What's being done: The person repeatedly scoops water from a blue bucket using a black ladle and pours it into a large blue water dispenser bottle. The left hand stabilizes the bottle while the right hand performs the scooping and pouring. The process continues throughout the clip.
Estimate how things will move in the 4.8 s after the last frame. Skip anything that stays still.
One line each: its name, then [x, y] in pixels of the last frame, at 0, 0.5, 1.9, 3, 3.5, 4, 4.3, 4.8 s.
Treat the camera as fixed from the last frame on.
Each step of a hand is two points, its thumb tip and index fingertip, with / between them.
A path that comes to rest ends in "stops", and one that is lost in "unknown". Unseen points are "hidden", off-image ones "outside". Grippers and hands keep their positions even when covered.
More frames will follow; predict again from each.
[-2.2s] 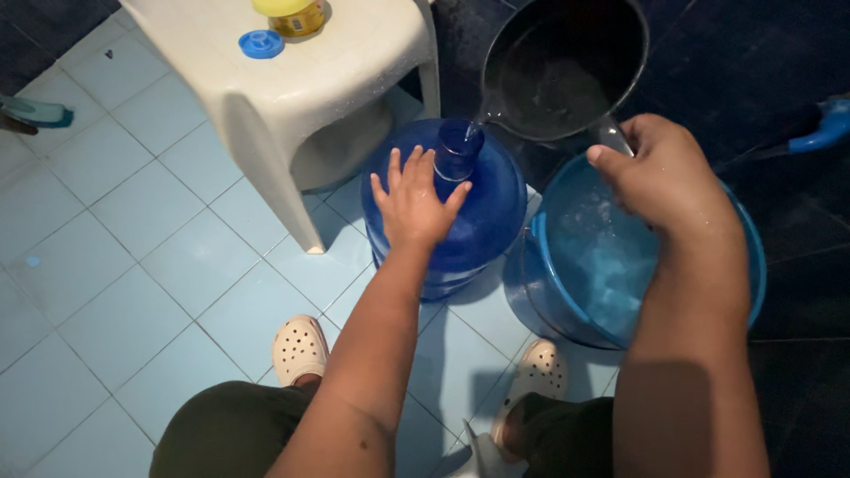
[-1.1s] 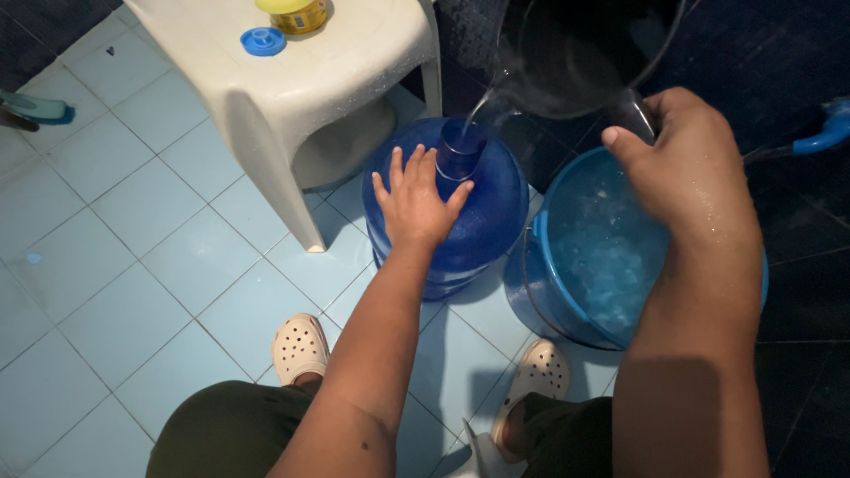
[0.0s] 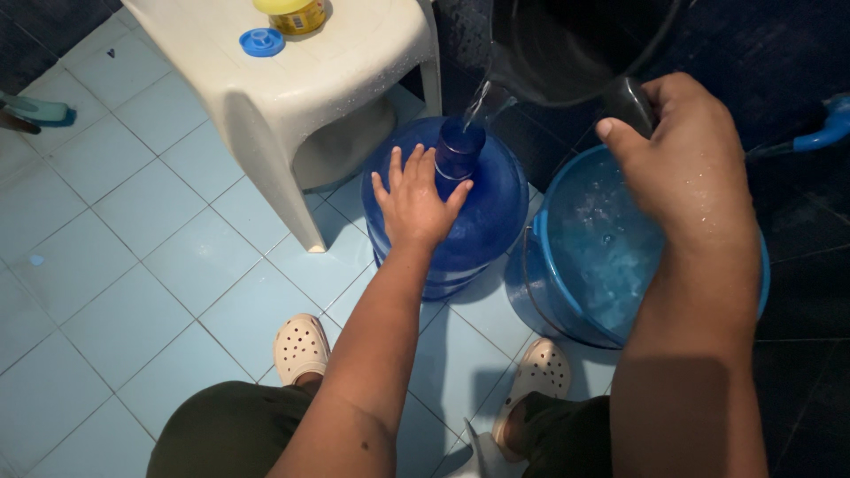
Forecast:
black plastic ladle: [584, 36] [579, 35] [566, 35] [656, 205] [623, 200] [658, 126] [609, 84] [569, 69]
right hand: [612, 123]/[645, 103] [611, 124]/[642, 104] [596, 133]/[633, 101] [648, 259]/[672, 233] [633, 244]/[637, 250] [677, 185]/[678, 203] [635, 160]/[641, 170] [604, 145]/[629, 142]

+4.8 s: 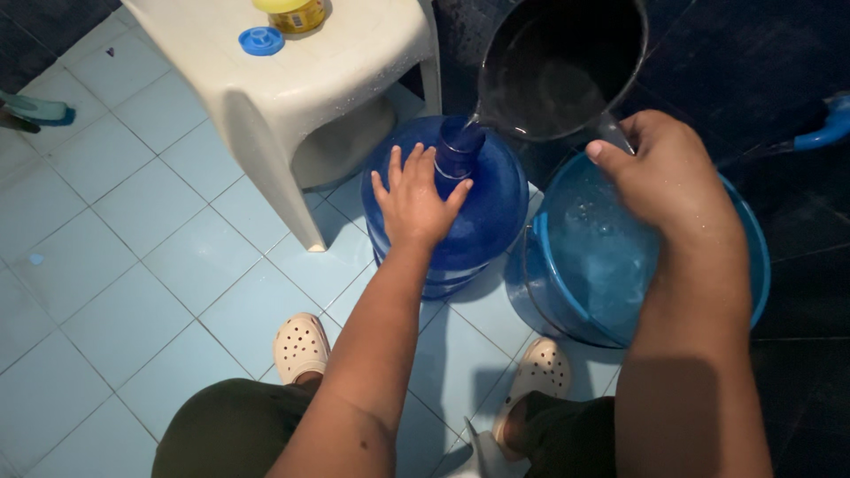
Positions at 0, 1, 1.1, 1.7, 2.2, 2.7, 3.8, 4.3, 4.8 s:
black plastic ladle: [563, 68] [573, 52] [573, 51] [579, 48] [521, 67] [516, 34] [630, 211] [640, 112] [559, 50]
left hand: [468, 186]/[429, 149] [467, 186]/[429, 149] [467, 186]/[428, 149] [467, 186]/[429, 149] [465, 188]/[426, 147] [438, 147]/[430, 124] [431, 198]/[421, 160] stops
right hand: [599, 143]/[623, 140] [601, 136]/[630, 122] [600, 135]/[628, 121] [604, 135]/[637, 117] [553, 164]/[580, 142] [534, 151]/[564, 117] [645, 260]/[664, 245] [663, 187]/[674, 197] [590, 138]/[617, 126]

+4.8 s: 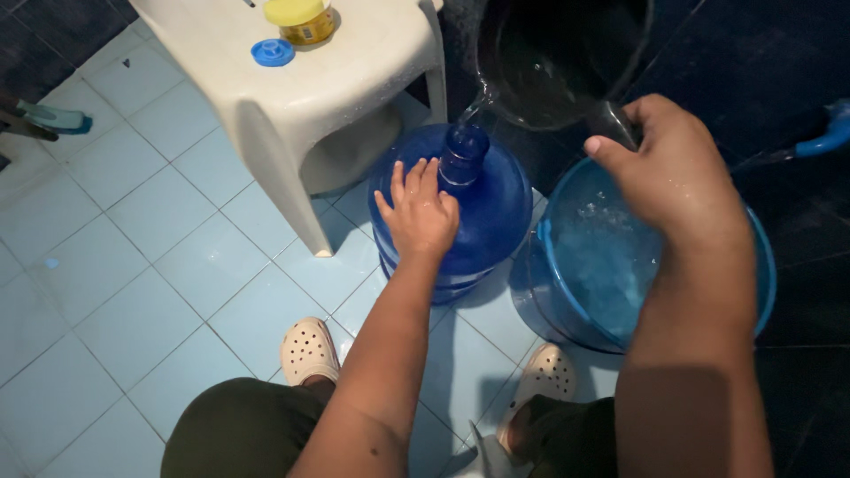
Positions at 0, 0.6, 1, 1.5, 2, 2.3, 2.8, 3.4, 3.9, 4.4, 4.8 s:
black plastic ladle: [564, 56] [553, 53] [555, 52] [556, 49] [549, 47] [584, 56] [650, 198] [623, 208] [661, 146] [582, 82] [576, 75]
right hand: [595, 143]/[622, 131] [583, 142]/[613, 124] [586, 142]/[617, 119] [584, 142]/[612, 122] [576, 141]/[605, 116] [603, 150]/[629, 132] [644, 251]/[660, 239] [626, 258]/[639, 252] [678, 209]/[684, 221] [610, 167]/[626, 161] [604, 156]/[624, 149]

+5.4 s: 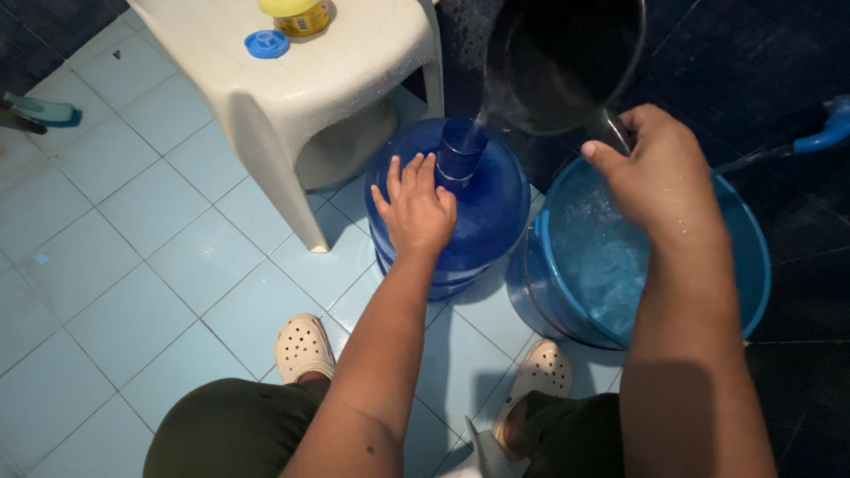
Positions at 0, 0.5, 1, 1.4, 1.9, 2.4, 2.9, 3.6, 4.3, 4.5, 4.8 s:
black plastic ladle: [564, 60] [569, 51] [565, 47] [565, 45] [560, 41] [544, 38] [649, 154] [628, 205] [626, 92] [587, 71] [561, 64]
right hand: [593, 145]/[618, 133] [596, 136]/[622, 122] [591, 136]/[620, 116] [587, 137]/[620, 115] [583, 139]/[612, 121] [570, 145]/[598, 125] [650, 215]/[668, 201] [627, 255]/[638, 251] [650, 170]/[657, 183] [616, 156]/[636, 152] [595, 148]/[620, 133]

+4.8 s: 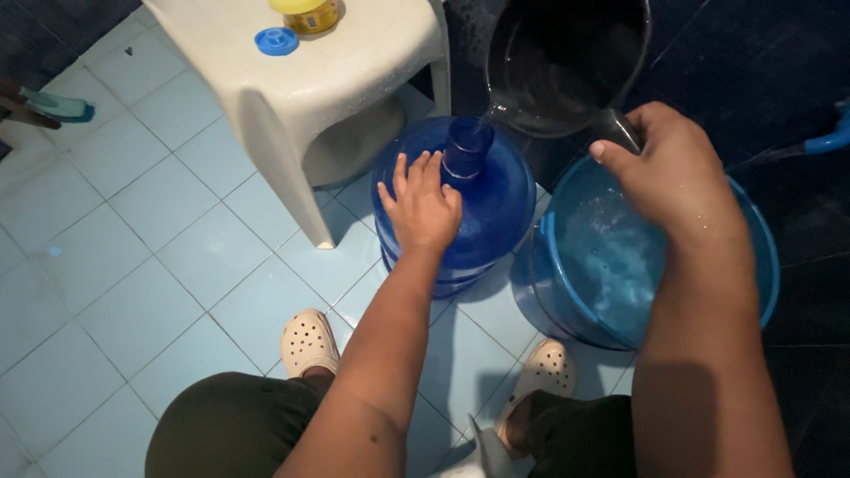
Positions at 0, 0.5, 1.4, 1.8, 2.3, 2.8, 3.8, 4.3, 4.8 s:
black plastic ladle: [567, 61] [560, 58] [552, 50] [555, 49] [556, 48] [634, 112] [629, 204] [660, 148] [583, 69]
right hand: [600, 145]/[626, 131] [593, 144]/[620, 129] [587, 138]/[616, 120] [586, 143]/[615, 124] [586, 146]/[614, 125] [646, 187]/[665, 181] [634, 252]/[644, 253] [683, 209]/[688, 222] [620, 152]/[640, 148]

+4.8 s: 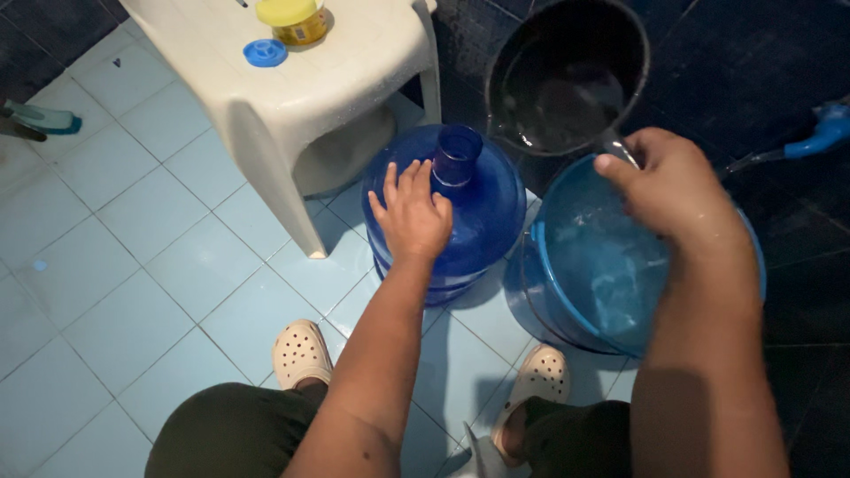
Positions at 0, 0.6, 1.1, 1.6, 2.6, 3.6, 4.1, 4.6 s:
black plastic ladle: [567, 78] [555, 65] [556, 61] [555, 56] [557, 45] [552, 65] [640, 202] [614, 215]
right hand: [604, 158]/[624, 154] [591, 149]/[617, 138] [591, 145]/[617, 133] [589, 142]/[616, 129] [588, 138]/[618, 119] [585, 165]/[607, 154] [648, 254]/[667, 235] [619, 262]/[632, 256]

